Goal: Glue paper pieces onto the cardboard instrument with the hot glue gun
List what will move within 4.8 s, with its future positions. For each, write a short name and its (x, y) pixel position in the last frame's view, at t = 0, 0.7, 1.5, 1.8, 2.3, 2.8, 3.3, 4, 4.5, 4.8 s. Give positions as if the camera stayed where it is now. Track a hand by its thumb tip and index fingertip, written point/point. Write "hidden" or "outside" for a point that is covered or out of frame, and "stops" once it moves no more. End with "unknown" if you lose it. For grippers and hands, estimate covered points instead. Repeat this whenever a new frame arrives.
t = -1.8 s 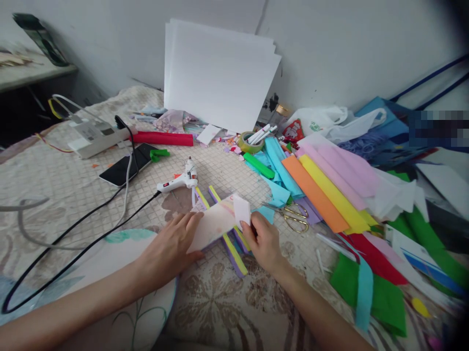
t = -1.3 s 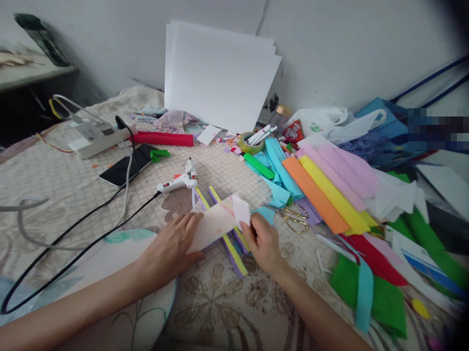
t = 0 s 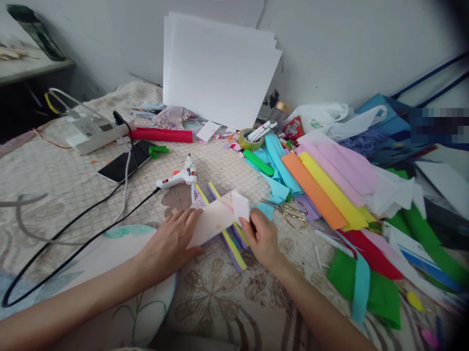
white paper strip: (240, 207) (240, 207) (241, 207) (243, 208) (251, 210) (247, 209) (241, 218) (261, 213) (260, 216) (258, 215)
right hand: (243, 221)/(249, 232) (243, 220)/(250, 232) (244, 220)/(250, 232) (244, 221)/(250, 232) (250, 221)/(251, 227) (247, 222)/(250, 230) (242, 232)/(238, 230) (257, 221)/(256, 226) (256, 222)/(253, 225) (255, 220)/(252, 224)

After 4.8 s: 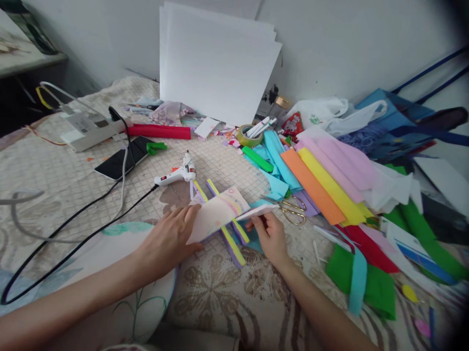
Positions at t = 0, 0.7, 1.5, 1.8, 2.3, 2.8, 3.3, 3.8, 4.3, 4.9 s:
white paper strip: (257, 212) (265, 207) (268, 212) (261, 211) (258, 209) (283, 204) (288, 218) (270, 218) (265, 219) (263, 221)
right hand: (253, 216)/(251, 220) (259, 214)/(257, 220) (266, 219)/(269, 201) (256, 221)/(276, 193) (255, 220)/(273, 192) (279, 211)/(279, 218) (272, 216)/(266, 215) (254, 225)/(250, 223) (249, 223)/(244, 220) (247, 225)/(241, 221)

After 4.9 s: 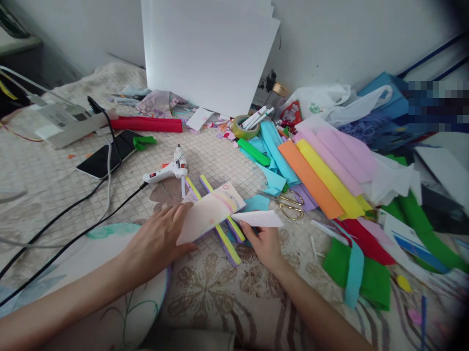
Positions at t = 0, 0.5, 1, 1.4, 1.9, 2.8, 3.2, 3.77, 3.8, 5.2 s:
white hot glue gun: (171, 169) (171, 169) (171, 169) (171, 169) (171, 168) (143, 149) (144, 146) stops
left hand: (191, 238)/(193, 210) (193, 240)/(195, 210) (191, 238)/(190, 206) (163, 179)/(155, 167) (158, 177)/(151, 173) (151, 157)/(141, 161) (149, 166)/(131, 158) (195, 237)/(195, 218) stops

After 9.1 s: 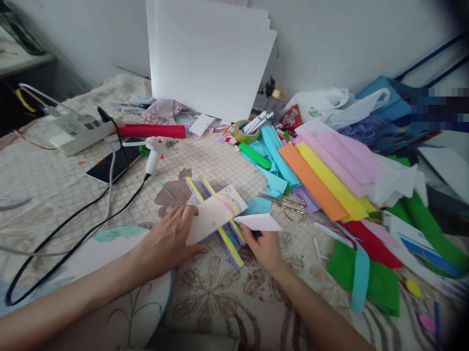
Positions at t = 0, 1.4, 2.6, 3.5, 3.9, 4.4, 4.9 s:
white paper strip: (259, 222) (262, 219) (261, 220) (258, 221) (260, 220) (269, 214) (270, 213)
left hand: (202, 243)/(197, 220) (224, 198)/(223, 199) (219, 218)/(216, 205) (200, 235)/(201, 218) (202, 236)/(202, 217) (223, 215)/(228, 212) (234, 211)/(231, 216)
right hand: (243, 226)/(238, 223) (244, 225)/(240, 220) (244, 225)/(240, 221) (242, 224)/(237, 220) (244, 224)/(239, 221) (251, 219)/(251, 231) (251, 219)/(252, 231)

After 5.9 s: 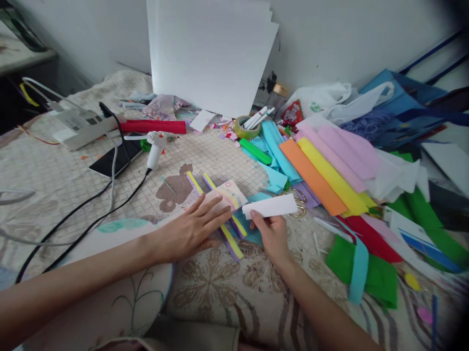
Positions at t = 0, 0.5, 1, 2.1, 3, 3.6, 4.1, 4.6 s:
left hand: (218, 242)/(237, 215) (218, 239)/(235, 210) (219, 233)/(234, 207) (228, 191)/(226, 193) unknown

